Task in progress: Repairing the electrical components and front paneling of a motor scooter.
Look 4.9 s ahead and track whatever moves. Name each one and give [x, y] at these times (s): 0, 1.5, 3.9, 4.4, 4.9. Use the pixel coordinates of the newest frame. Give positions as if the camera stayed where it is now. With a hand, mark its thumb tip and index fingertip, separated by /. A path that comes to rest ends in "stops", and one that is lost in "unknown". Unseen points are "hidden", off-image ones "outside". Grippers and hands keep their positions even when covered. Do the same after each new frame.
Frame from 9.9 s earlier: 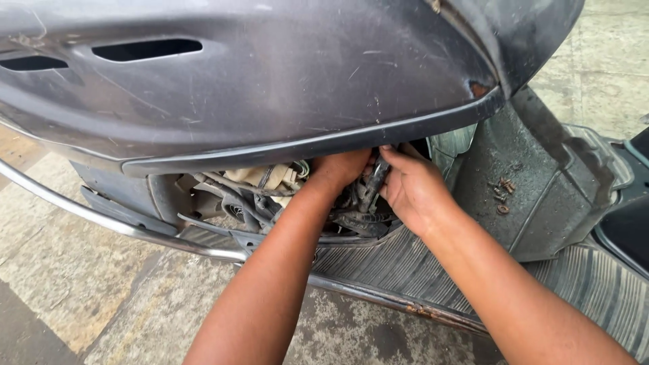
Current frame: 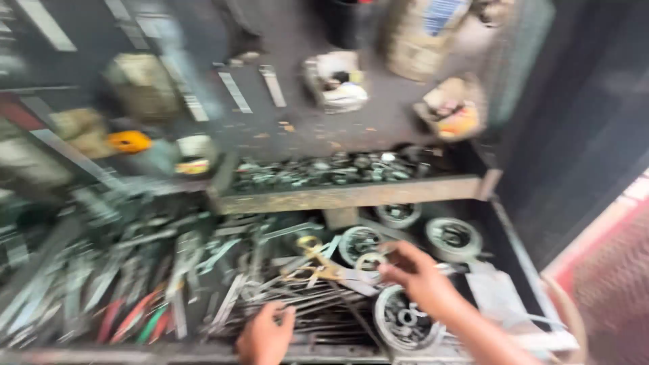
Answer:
roll of black electrical tape: [371, 265] outside [639, 160] [621, 117] [624, 117]
left hand: [291, 313]/[283, 309] outside/[515, 364] [628, 183]/[615, 176] [610, 136]/[600, 132] [601, 134]/[600, 136]
right hand: [382, 271]/[383, 256] outside/[512, 349] unknown

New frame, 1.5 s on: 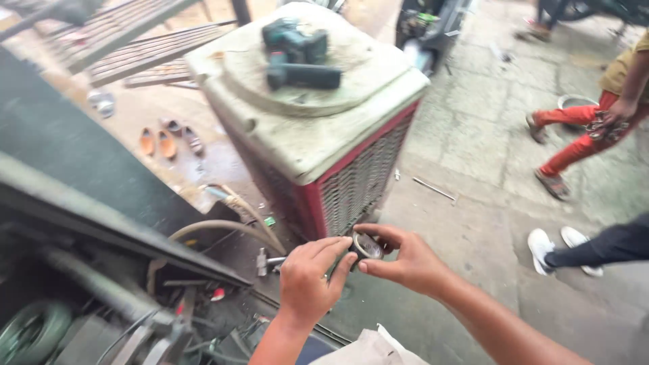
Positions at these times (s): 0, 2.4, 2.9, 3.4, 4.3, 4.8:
roll of black electrical tape: [367, 244] [395, 44] [376, 18] [380, 17] [365, 11] [379, 22]
left hand: [353, 257]/[347, 242] [401, 63]/[392, 63] [379, 36]/[373, 35] [376, 37]/[377, 39] [356, 27]/[361, 31] [370, 32]/[375, 35]

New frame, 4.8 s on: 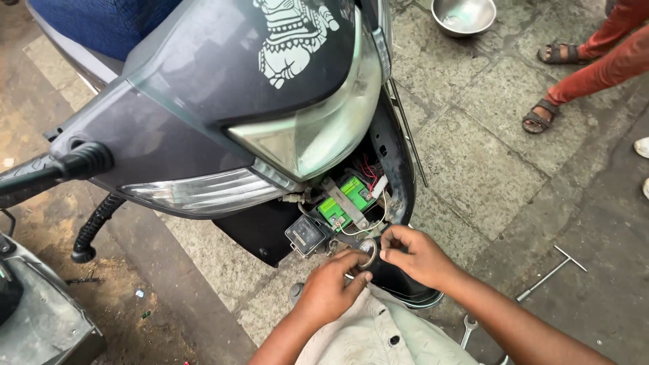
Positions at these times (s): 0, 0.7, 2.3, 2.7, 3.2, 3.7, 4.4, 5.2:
roll of black electrical tape: [368, 253] [362, 234] [399, 158] [410, 212] [349, 199] [314, 191] [322, 185] [330, 179]
short strip of black tape: hidden hidden hidden hidden hidden hidden [405, 204] [381, 204]
left hand: [372, 279]/[371, 262] [370, 250]/[361, 237] [379, 194]/[367, 176] [410, 262]/[378, 228] [458, 258]/[425, 273] [328, 206]/[321, 200] [360, 209]/[353, 209] [374, 204]/[374, 207]
right hand: [383, 254]/[386, 253] [386, 234]/[385, 238] [387, 202]/[392, 170] [399, 233]/[402, 240] unknown

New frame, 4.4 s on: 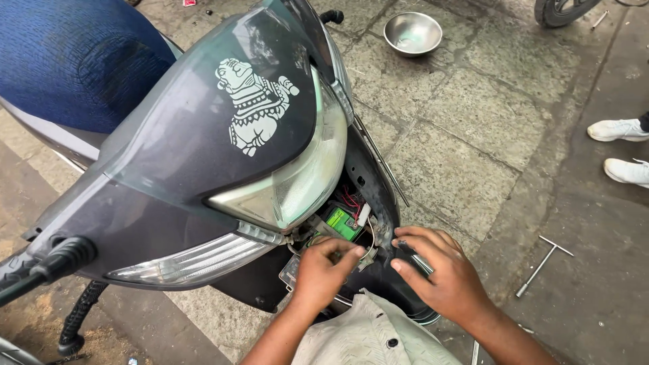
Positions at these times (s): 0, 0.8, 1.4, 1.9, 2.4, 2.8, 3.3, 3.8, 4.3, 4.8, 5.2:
roll of black electrical tape: [316, 237] [329, 240] stops
short strip of black tape: [404, 250] [378, 248] [405, 255] [413, 259] [357, 207] [358, 202] hidden hidden hidden hidden hidden
left hand: [358, 255]/[350, 254] [371, 249]/[371, 252] [359, 193]/[345, 190] [346, 201]/[350, 201] [348, 206]/[352, 210] [344, 207]/[356, 210] [345, 206]/[358, 211] [353, 211]/[362, 218] [352, 213]/[361, 218] [356, 209]/[363, 213] [359, 209]/[359, 204]
right hand: [399, 264]/[400, 245] [392, 241]/[377, 240] [411, 254]/[409, 248] [419, 255]/[415, 252] [360, 207]/[363, 205] [361, 203]/[368, 203] [359, 202]/[364, 203] [356, 201]/[359, 207] [357, 202]/[360, 208] [358, 201]/[361, 206] [362, 198]/[363, 196]

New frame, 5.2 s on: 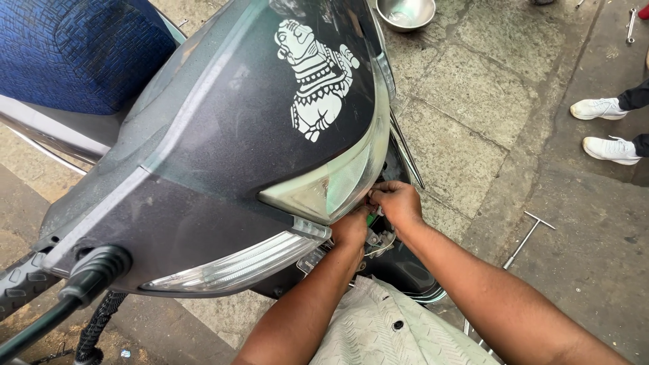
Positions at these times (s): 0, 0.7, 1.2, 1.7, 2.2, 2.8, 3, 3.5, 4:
left hand: [368, 207]/[367, 201] [362, 205]/[366, 206] [357, 210]/[359, 215] [361, 205]/[360, 201] [360, 201]/[364, 209] [349, 193]/[353, 196] stops
right hand: [370, 194]/[370, 192] [375, 207]/[366, 201] [366, 216]/[364, 209] [370, 210]/[366, 200] [376, 209]/[374, 201] [373, 206]/[373, 193] [374, 208]/[371, 192] [368, 204]/[368, 188] [366, 197]/[371, 193]

